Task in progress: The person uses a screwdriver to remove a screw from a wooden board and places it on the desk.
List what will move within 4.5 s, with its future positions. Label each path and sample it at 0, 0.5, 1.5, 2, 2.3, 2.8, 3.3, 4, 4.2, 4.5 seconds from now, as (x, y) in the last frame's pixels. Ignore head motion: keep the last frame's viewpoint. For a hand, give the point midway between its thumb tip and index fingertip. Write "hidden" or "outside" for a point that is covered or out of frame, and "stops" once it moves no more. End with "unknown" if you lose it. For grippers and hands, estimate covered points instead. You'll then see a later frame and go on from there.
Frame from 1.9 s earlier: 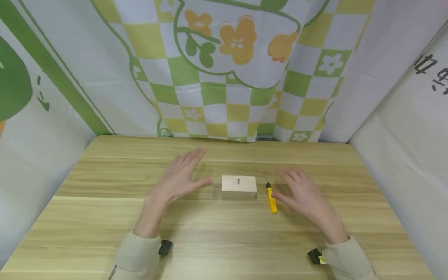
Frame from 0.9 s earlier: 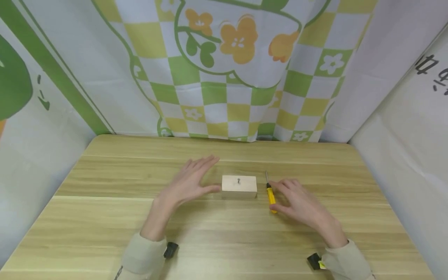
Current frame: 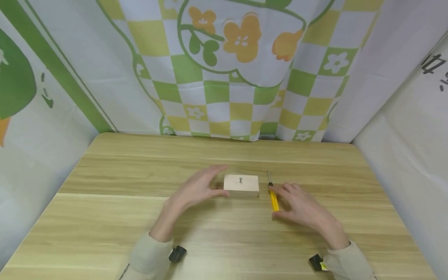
yellow-handled screwdriver: (272, 194) (272, 194) (275, 194) (275, 192) (276, 189) (278, 185) (276, 175) (252, 165) (250, 164) (247, 164)
right hand: (263, 200) (264, 201) (264, 202) (266, 199) (269, 194) (271, 186) (270, 173) (248, 158) (245, 158) (240, 158)

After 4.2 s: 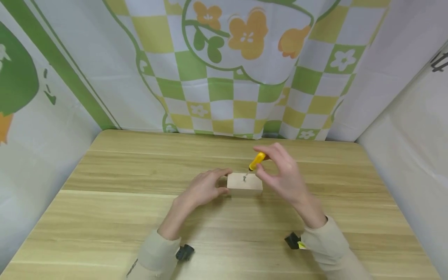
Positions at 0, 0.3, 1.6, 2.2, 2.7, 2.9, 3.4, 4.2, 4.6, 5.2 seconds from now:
yellow-handled screwdriver: (255, 163) (251, 163) (247, 163) (247, 163) (247, 161) (249, 162) (250, 163) (249, 162) (246, 161) (246, 158)
right hand: (250, 156) (245, 157) (240, 153) stops

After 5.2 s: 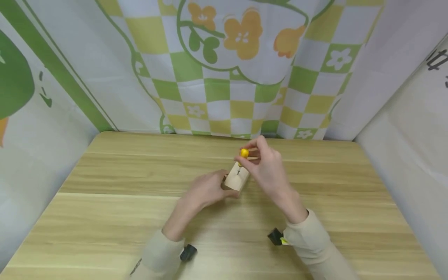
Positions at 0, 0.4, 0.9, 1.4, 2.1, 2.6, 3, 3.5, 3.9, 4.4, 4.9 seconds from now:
yellow-handled screwdriver: (242, 159) (241, 158) (245, 167) (243, 168) (243, 165) (242, 166) (243, 164) (244, 164) (239, 168) (244, 164) (242, 166)
small metal screw: (238, 173) (240, 175) (241, 183) (241, 187) (240, 182) stops
small wooden block: (238, 178) (241, 181) (242, 186) (242, 191) (241, 187) stops

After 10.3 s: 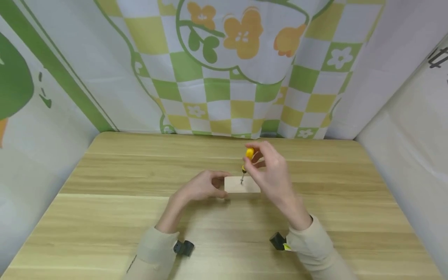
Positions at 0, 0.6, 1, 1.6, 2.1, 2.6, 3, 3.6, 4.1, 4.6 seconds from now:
yellow-handled screwdriver: (246, 164) (246, 165) (245, 164) (245, 164) (245, 164) (246, 164) (246, 165) (250, 162) (254, 163) (265, 161)
right hand: (238, 153) (234, 156) (238, 155) (236, 155) (238, 154) (239, 153) (236, 153) (241, 153) (246, 155) (259, 157)

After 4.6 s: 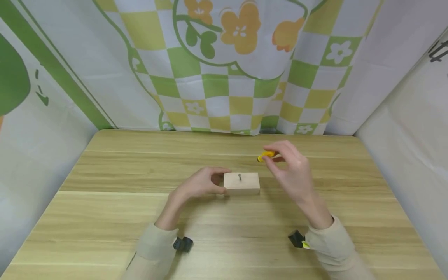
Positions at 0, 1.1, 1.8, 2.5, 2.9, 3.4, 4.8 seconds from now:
yellow-handled screwdriver: (263, 157) (285, 160) (290, 165) (288, 173) (287, 175) (287, 180) (285, 185)
small metal screw: (240, 177) (240, 177) (242, 177) (243, 178) (233, 178) (222, 177) (215, 190)
left hand: (224, 181) (235, 173) (239, 175) (238, 173) (228, 173) (217, 171) (211, 183)
right hand: (257, 153) (282, 160) (288, 166) (287, 174) (286, 178) (283, 183) (279, 190)

